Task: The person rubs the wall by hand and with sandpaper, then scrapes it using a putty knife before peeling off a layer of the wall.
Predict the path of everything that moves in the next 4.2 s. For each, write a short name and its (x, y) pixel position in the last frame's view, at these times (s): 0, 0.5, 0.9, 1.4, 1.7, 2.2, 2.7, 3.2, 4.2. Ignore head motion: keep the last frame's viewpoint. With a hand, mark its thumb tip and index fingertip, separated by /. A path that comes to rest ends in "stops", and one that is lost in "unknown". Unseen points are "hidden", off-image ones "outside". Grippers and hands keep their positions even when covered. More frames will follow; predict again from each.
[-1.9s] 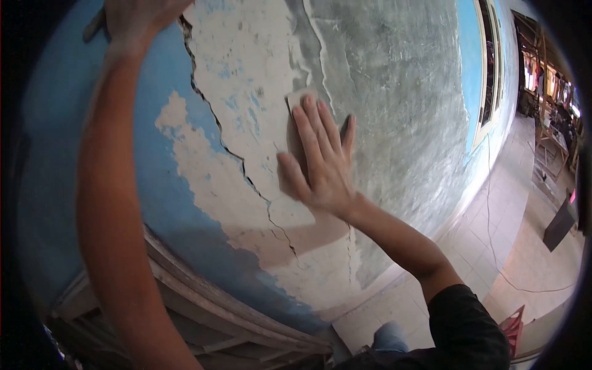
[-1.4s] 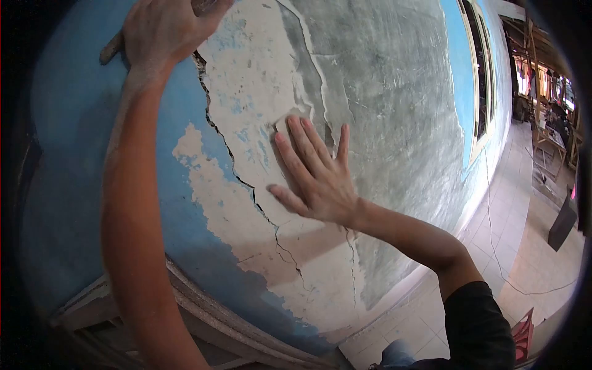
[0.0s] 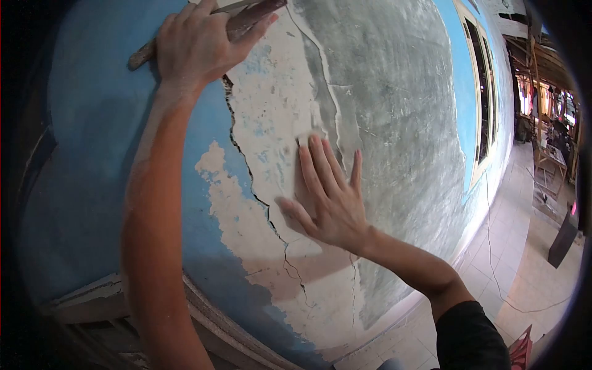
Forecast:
small folded sandpaper piece: (308, 143) (312, 132) (314, 122) (317, 110) (304, 104) (301, 68) (291, 83) (286, 43) (301, 54)
right hand: (285, 198)/(299, 143) (290, 185)/(308, 132) unknown

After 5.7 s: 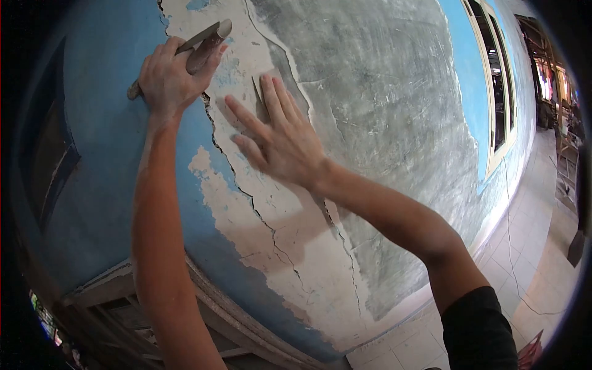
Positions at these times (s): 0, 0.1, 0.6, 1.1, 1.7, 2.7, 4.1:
small folded sandpaper piece: (263, 91) (270, 114) (301, 167) (420, 330) (423, 320) (353, 259) (344, 252)
putty knife bunched with reddish sandpaper: (199, 53) (199, 52) (197, 51) (244, 104) (355, 313) (270, 275) (272, 282)
left hand: (223, 52)/(199, 52) (220, 52)/(198, 55) (217, 50)/(192, 53) (255, 115)/(240, 94) (360, 309)/(371, 318) (254, 288)/(289, 284) (264, 292)/(296, 293)
right hand: (239, 148)/(227, 108) (244, 167)/(231, 129) (311, 195)/(300, 170) (420, 330)/(424, 320) (426, 323)/(427, 322) (355, 256)/(356, 259) (339, 242)/(351, 263)

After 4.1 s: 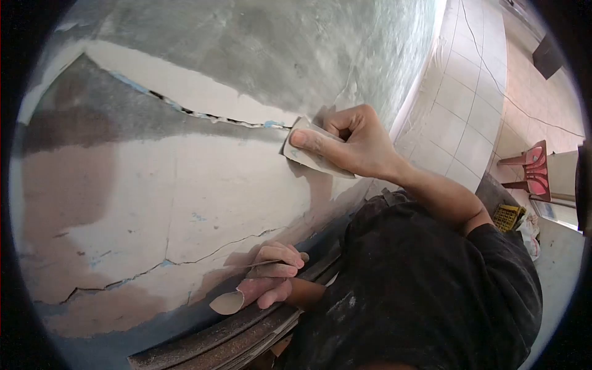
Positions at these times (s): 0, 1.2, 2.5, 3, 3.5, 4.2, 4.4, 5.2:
small folded sandpaper piece: (314, 150) (299, 148) (322, 155) (319, 153) (308, 148) (314, 148) (296, 144) (313, 151)
putty knife bunched with reddish sandpaper: (252, 287) (247, 314) (245, 312) stops
left hand: (257, 310)/(293, 271) (251, 329)/(242, 290) (253, 324)/(242, 282) stops
right hand: (293, 142)/(339, 155) (282, 141)/(334, 153) (300, 152)/(344, 163) (300, 148)/(347, 162) (283, 143)/(328, 153) (291, 150)/(337, 149) (283, 147)/(333, 148) (291, 148)/(335, 153)

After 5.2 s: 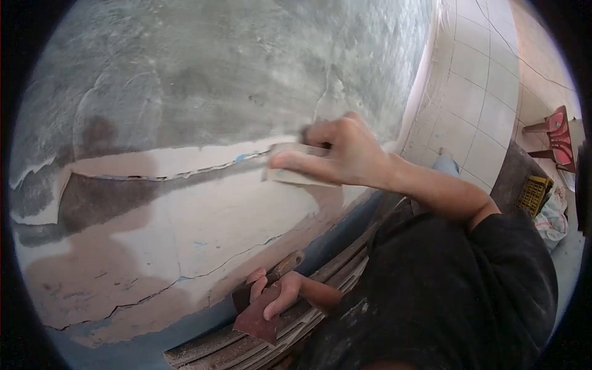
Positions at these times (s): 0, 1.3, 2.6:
small folded sandpaper piece: (300, 165) (275, 167) (279, 169)
right hand: (274, 169)/(325, 160) (262, 175)/(313, 156) (265, 174)/(321, 163)

